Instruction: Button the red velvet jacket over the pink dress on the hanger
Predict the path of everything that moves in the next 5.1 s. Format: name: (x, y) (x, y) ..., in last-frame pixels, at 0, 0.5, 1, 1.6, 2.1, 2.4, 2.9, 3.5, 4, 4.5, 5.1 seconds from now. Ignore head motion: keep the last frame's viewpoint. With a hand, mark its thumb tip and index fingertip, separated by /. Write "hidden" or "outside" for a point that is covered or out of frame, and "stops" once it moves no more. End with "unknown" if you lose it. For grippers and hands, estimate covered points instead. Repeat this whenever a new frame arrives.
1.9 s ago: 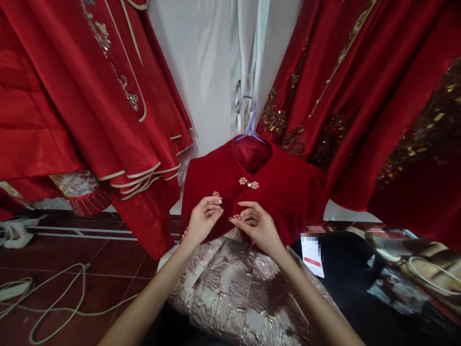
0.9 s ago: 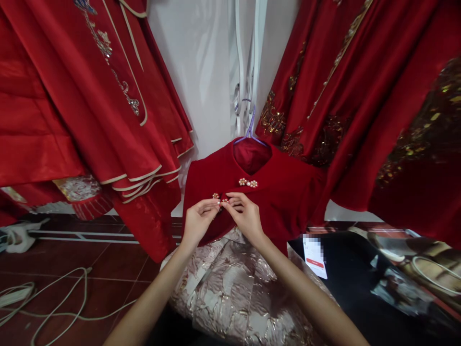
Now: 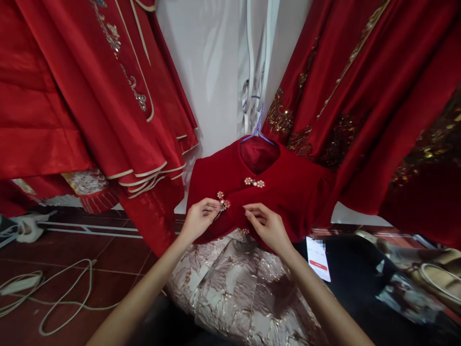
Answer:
left hand: (220, 209)/(220, 206) (222, 234)/(217, 214) (213, 226)/(217, 218) (232, 233)/(231, 228) (232, 230)/(232, 230) (237, 231)/(234, 230) (234, 230)/(233, 232) (233, 238)/(229, 231) (237, 232)/(232, 232) (220, 199)/(223, 201) (223, 199)/(225, 199)
right hand: (248, 213)/(244, 209) (246, 232)/(244, 223) (249, 232)/(249, 229) (241, 227)/(239, 223) (241, 229)/(239, 225) (241, 228)/(239, 224) (240, 228)/(239, 224) (249, 227)/(251, 218) (240, 234)/(240, 229) (248, 233)/(249, 230) (245, 238)/(245, 235)

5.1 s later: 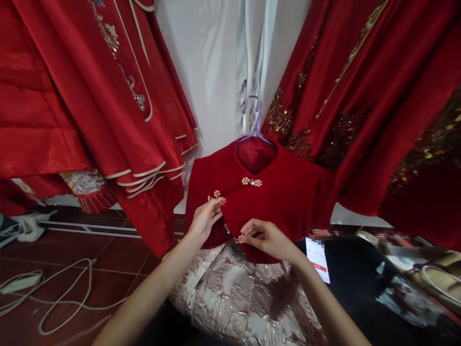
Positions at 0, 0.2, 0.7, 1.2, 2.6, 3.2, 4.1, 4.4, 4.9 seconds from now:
red velvet jacket: (256, 195) (256, 195) (258, 196) (261, 196) (254, 167) (196, 245) (210, 250) stops
pink brocade dress: (243, 291) (243, 291) (243, 291) (243, 291) (243, 291) (251, 269) (254, 268) (253, 270) (260, 278)
left hand: (221, 199)/(223, 199) (221, 198)/(222, 199) (247, 191)/(251, 182) (254, 183)/(255, 183) (194, 155)/(193, 152) (198, 227)/(188, 227) (201, 159)/(198, 163) (195, 179)/(185, 180) (253, 194)/(247, 196)
right hand: (243, 238)/(242, 235) (242, 239)/(242, 236) (258, 247)/(254, 244) (275, 230)/(271, 228) (293, 168)/(300, 167) (301, 166)/(300, 172) (333, 175)/(325, 168) (341, 200)/(342, 191) (335, 196)/(337, 192)

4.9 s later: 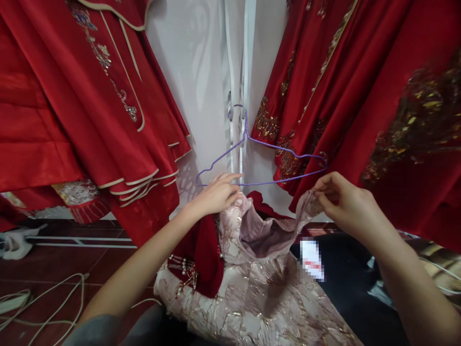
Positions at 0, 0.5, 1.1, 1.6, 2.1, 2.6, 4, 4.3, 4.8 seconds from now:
red velvet jacket: (200, 254) (200, 254) (200, 254) (200, 254) (200, 254) (200, 254) (188, 234) (179, 209) (229, 157)
pink brocade dress: (254, 279) (253, 277) (253, 278) (254, 278) (247, 272) (245, 271) (245, 269) stops
left hand: (242, 196)/(238, 199) (232, 198)/(229, 202) (231, 198)/(230, 202) (245, 195)/(246, 200) (189, 180)/(189, 184) (186, 184)/(185, 186) (194, 208)/(188, 209) (194, 167)/(194, 169) (221, 125)/(220, 131)
right hand: (315, 195)/(317, 191) (344, 183)/(347, 175) (330, 179)/(332, 173) (289, 159)/(289, 154) (286, 159)/(284, 158) (286, 158)/(285, 157) (284, 159)/(283, 160) (284, 160)/(282, 161) (274, 159)/(272, 167)

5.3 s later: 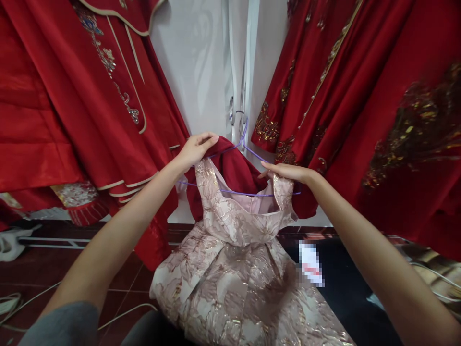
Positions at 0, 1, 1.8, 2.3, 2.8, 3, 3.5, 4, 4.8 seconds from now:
red velvet jacket: (230, 166) (243, 173) (246, 175) (240, 175) (234, 193) (235, 199) (236, 200) (237, 198) (239, 202)
pink brocade dress: (243, 271) (232, 285) stops
left hand: (220, 137)/(220, 143) (213, 159)/(203, 158) (189, 178)/(188, 178) (196, 169)/(196, 175) (242, 199)/(238, 197) (239, 203)/(232, 193) (238, 201)/(237, 195) (237, 198)/(236, 195) (242, 199)/(242, 198)
right hand: (262, 163)/(260, 179) (287, 172)/(280, 157) (316, 189)/(312, 178) (293, 192)/(291, 183) (251, 207)/(255, 196) (248, 206)/(256, 194) (247, 198)/(251, 193) stops

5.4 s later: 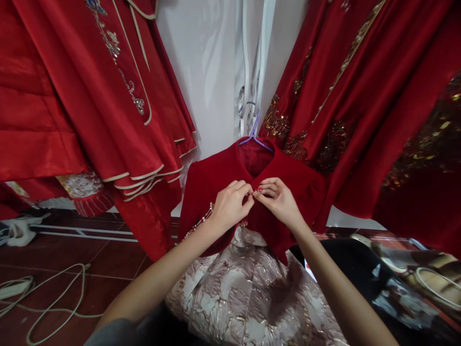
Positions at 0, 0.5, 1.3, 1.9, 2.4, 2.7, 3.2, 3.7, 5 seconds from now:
left hand: (251, 195)/(253, 198) (249, 232)/(248, 201) (236, 225)/(231, 221) (219, 215)/(215, 206) (220, 214)/(218, 204) (221, 210)/(218, 203) (220, 206)/(220, 201) (219, 206)/(222, 202) (222, 247)/(229, 242)
right hand: (253, 193)/(263, 184) (263, 220)/(264, 216) (245, 226)/(249, 221) (238, 231)/(241, 229) (227, 204)/(226, 203) (227, 202)/(225, 200) (227, 201)/(226, 199) (228, 202)/(227, 200) (254, 228)/(251, 221)

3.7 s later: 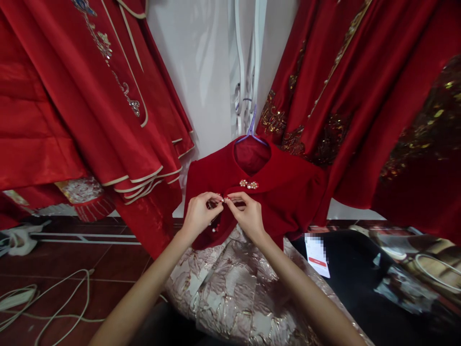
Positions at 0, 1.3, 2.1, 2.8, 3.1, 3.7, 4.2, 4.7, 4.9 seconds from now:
left hand: (221, 205)/(223, 201) (226, 245)/(232, 240) (243, 221)/(235, 217) (228, 220)/(228, 218) (221, 239)/(220, 232) (226, 238)/(227, 234) (227, 235)/(229, 233) (216, 225)/(216, 222) (224, 235)/(223, 232)
right hand: (229, 200)/(228, 198) (256, 224)/(253, 217) (252, 238)/(254, 233) (243, 228)/(250, 223) (246, 223)/(249, 219) (234, 234)/(227, 228) (234, 233)/(226, 227) (260, 214)/(254, 212) (253, 219)/(247, 218)

